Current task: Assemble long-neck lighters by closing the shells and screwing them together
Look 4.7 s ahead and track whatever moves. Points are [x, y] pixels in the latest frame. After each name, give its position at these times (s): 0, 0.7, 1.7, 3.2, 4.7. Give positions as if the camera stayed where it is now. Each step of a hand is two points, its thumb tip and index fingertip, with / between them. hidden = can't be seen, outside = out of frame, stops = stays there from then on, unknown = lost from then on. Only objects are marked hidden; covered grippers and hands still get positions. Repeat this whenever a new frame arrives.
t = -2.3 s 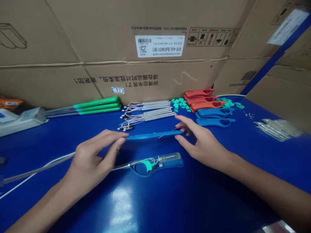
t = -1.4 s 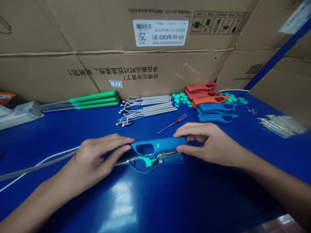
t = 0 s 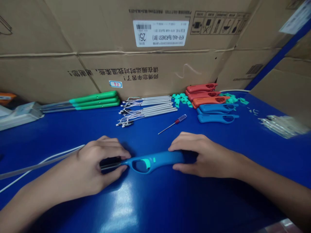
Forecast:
blue lighter cover shell: [156, 161] [156, 160] [156, 161] [157, 152] [157, 146]
blue lighter body with metal neck: [154, 164] [153, 164] [153, 165] [155, 156] [154, 149]
left hand: [126, 164]/[132, 164] [127, 164]/[134, 164] [127, 165]/[131, 169] [144, 164]/[146, 160] [128, 148]/[133, 147]
right hand: [176, 167]/[169, 156] [177, 167]/[170, 157] [174, 166]/[171, 157] [172, 156]/[167, 151] [177, 151]/[170, 146]

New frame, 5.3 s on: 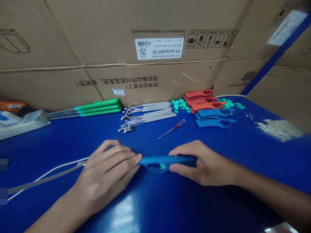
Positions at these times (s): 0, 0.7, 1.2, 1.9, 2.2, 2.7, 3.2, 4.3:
blue lighter cover shell: [165, 159] [164, 164] [168, 167] [183, 161] [181, 159] [174, 162] [176, 163] [164, 144]
blue lighter body with metal neck: [163, 163] [161, 166] [165, 169] [179, 163] [177, 161] [168, 164] [171, 165] [159, 143]
green plastic neck collar: hidden hidden hidden [173, 104] [170, 121] [160, 149] [152, 172] [117, 139]
left hand: [139, 162]/[144, 158] [146, 165]/[145, 165] [152, 169]/[150, 171] [156, 171]/[160, 168] [154, 169]/[158, 170] [154, 169]/[159, 164] [153, 179]/[158, 168] [120, 144]/[123, 139]
right hand: [171, 168]/[171, 170] [170, 171]/[166, 168] [174, 168]/[169, 165] [180, 109]/[175, 109] [173, 121]/[164, 118] [163, 149]/[154, 154] [158, 168]/[146, 150] [166, 150]/[163, 146]

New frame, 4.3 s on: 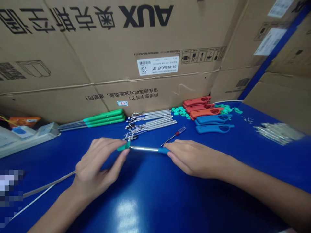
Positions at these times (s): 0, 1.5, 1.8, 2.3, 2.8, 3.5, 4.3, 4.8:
blue lighter cover shell: [166, 151] [173, 149] [173, 151] [172, 154] [172, 156] [168, 162] [167, 166] [172, 163]
blue lighter body with metal neck: [161, 150] [168, 149] [168, 151] [168, 154] [168, 156] [165, 162] [163, 166] [167, 164]
green plastic neck collar: [123, 148] [128, 151] [128, 153] [129, 154] [130, 155] [139, 164] hidden hidden
left hand: [126, 152]/[129, 148] [132, 156]/[134, 150] [131, 156]/[134, 152] [135, 156]/[134, 152] [138, 158]/[135, 154] [141, 158]/[141, 162] [144, 168]/[147, 165] [147, 168]/[150, 167]
right hand: [169, 157]/[165, 153] [172, 154]/[174, 153] [171, 154]/[173, 154] [171, 159]/[175, 159] [172, 161]/[176, 162] [167, 166]/[172, 166] [163, 172]/[166, 166] [164, 174]/[159, 156]

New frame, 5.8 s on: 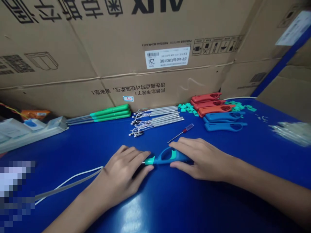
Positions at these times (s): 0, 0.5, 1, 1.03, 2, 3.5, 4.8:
blue lighter cover shell: [179, 156] [178, 153] [178, 154] [178, 154] [178, 159] [178, 166] [173, 163]
blue lighter body with metal neck: [175, 157] [174, 154] [174, 156] [174, 156] [174, 161] [174, 168] [169, 165]
green plastic neck collar: [150, 161] [149, 158] [150, 159] [150, 159] [153, 164] [156, 171] hidden
left hand: [151, 166]/[152, 156] [147, 162]/[150, 157] [148, 164]/[151, 158] [148, 164]/[152, 158] [151, 168]/[155, 163] [155, 175]/[160, 175] [155, 171]/[155, 165]
right hand: [173, 164]/[168, 148] [175, 163]/[168, 143] [176, 162]/[170, 146] [176, 162]/[170, 146] [175, 165]/[169, 149] [176, 172]/[169, 156] [174, 163]/[167, 155]

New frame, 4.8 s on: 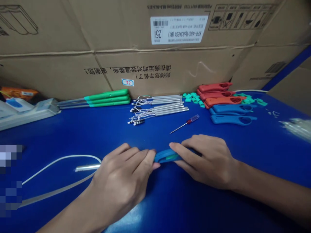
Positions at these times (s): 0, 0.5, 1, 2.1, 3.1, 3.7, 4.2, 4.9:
blue lighter cover shell: [177, 155] [175, 154] [174, 153] [172, 155] [169, 151] [170, 151] [167, 155] [170, 159]
blue lighter body with metal neck: [173, 157] [171, 155] [169, 155] [168, 158] [166, 154] [167, 155] [164, 156] [167, 162]
left hand: [157, 162]/[157, 156] [156, 160]/[157, 149] [156, 159]/[159, 152] [152, 157]/[159, 160] [146, 152]/[154, 153] [157, 160]/[158, 153] [154, 159]/[156, 156] [157, 164]/[165, 156]
right hand: [178, 155]/[170, 146] [175, 158]/[171, 149] [174, 158]/[172, 149] [174, 159]/[171, 151] [175, 158]/[174, 150] [175, 157]/[173, 149] [174, 162]/[173, 156] [172, 169]/[175, 162]

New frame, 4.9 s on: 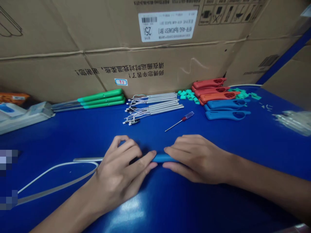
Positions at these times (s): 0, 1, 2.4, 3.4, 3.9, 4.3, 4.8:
blue lighter cover shell: [164, 157] [157, 144] [159, 149] [149, 155] stops
blue lighter body with metal neck: [161, 160] [154, 146] [156, 152] [146, 158] stops
left hand: [151, 163]/[158, 154] [146, 152]/[151, 147] [148, 155]/[153, 149] [151, 162]/[153, 150] [151, 162]/[151, 151] stops
right hand: [166, 166]/[169, 159] [170, 151]/[167, 143] [259, 87]/[255, 87] [178, 150]/[169, 153] [178, 151]/[169, 153] [177, 152]/[167, 152] [176, 153]/[166, 153]

